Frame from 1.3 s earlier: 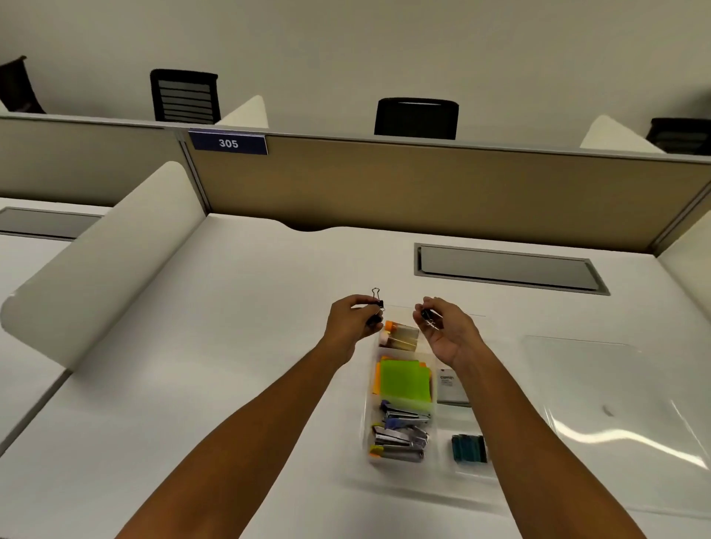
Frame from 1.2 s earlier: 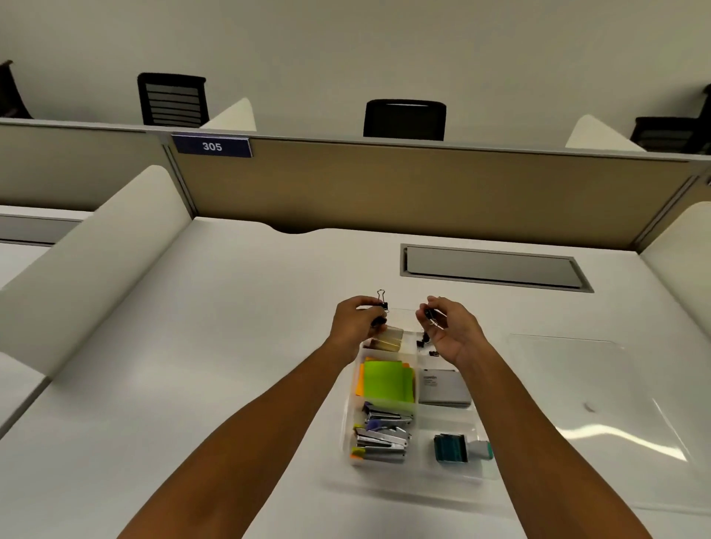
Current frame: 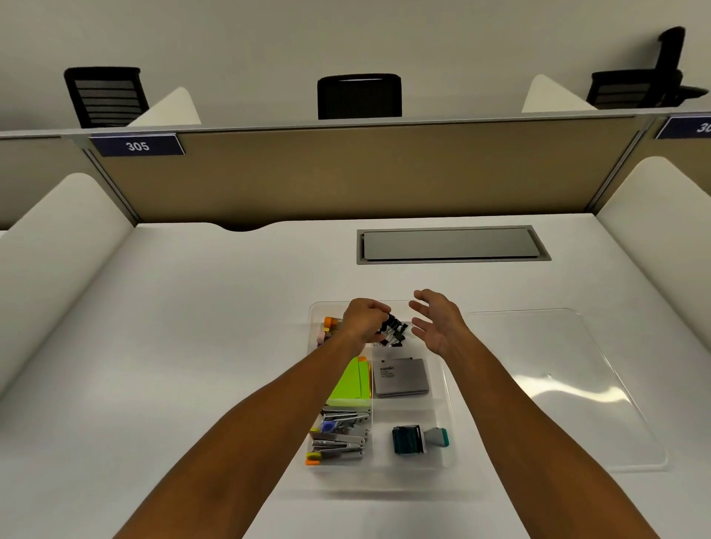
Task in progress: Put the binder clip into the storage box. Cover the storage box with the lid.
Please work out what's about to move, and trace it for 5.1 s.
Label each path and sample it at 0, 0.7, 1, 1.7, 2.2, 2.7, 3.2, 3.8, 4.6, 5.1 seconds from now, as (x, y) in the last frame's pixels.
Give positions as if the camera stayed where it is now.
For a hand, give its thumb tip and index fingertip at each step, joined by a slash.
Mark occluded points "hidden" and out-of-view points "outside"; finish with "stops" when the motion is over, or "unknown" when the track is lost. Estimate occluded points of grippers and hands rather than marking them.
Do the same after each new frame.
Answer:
clear plastic lid: (544, 372) (544, 372) (544, 372) (544, 372) (540, 377) (538, 353) (549, 294) (432, 221) (416, 260) (420, 275)
left hand: (384, 317)/(389, 313) (424, 328)/(430, 324) (471, 366)/(469, 356) (530, 464)/(522, 411) (527, 472)/(519, 421) (542, 436)/(519, 390) (529, 315)/(512, 307) (443, 260)/(435, 247) (302, 269)/(319, 261) (318, 289)/(320, 267)
right hand: (416, 296)/(410, 299) (460, 311)/(455, 315) (510, 344)/(507, 340) (595, 429)/(641, 415) (598, 426)/(652, 417) (632, 383)/(633, 370) (584, 325)/(589, 305) (421, 323)/(434, 287) (378, 315)/(426, 273) (431, 316)/(495, 273)

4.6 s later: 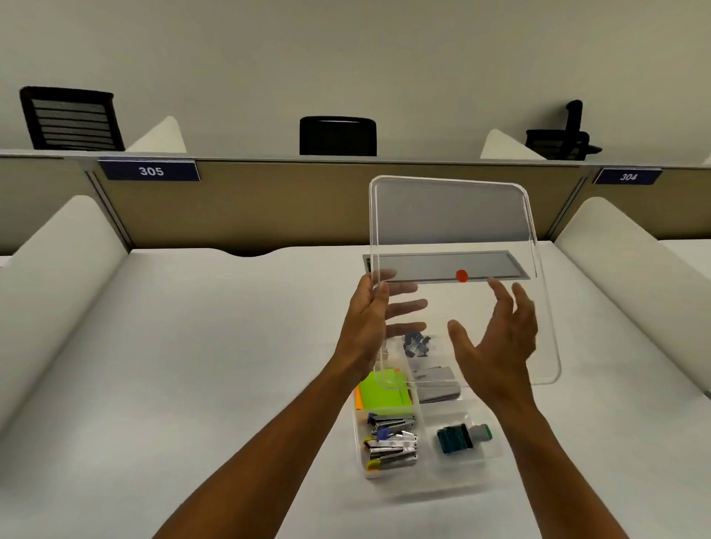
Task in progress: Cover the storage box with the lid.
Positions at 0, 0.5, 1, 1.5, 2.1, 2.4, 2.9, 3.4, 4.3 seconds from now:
clear plastic lid: (462, 276) (472, 292) (434, 351) (423, 375) (419, 375) (419, 378) (417, 379) (415, 379) (421, 380)
left hand: (385, 283)/(397, 276) (400, 300)/(396, 281) (363, 358)/(356, 338) (355, 382)/(344, 366) (357, 383)/(343, 371) (358, 390)/(343, 369) (381, 360)/(360, 333) (389, 357)/(363, 329) (411, 411)/(381, 370)
right hand: (449, 320)/(489, 283) (486, 320)/(532, 284) (466, 388)/(494, 339) (458, 409)/(477, 366) (457, 386)/(469, 368) (458, 391)/(470, 374) (429, 354)/(446, 326) (422, 352)/(441, 320) (437, 412)/(450, 370)

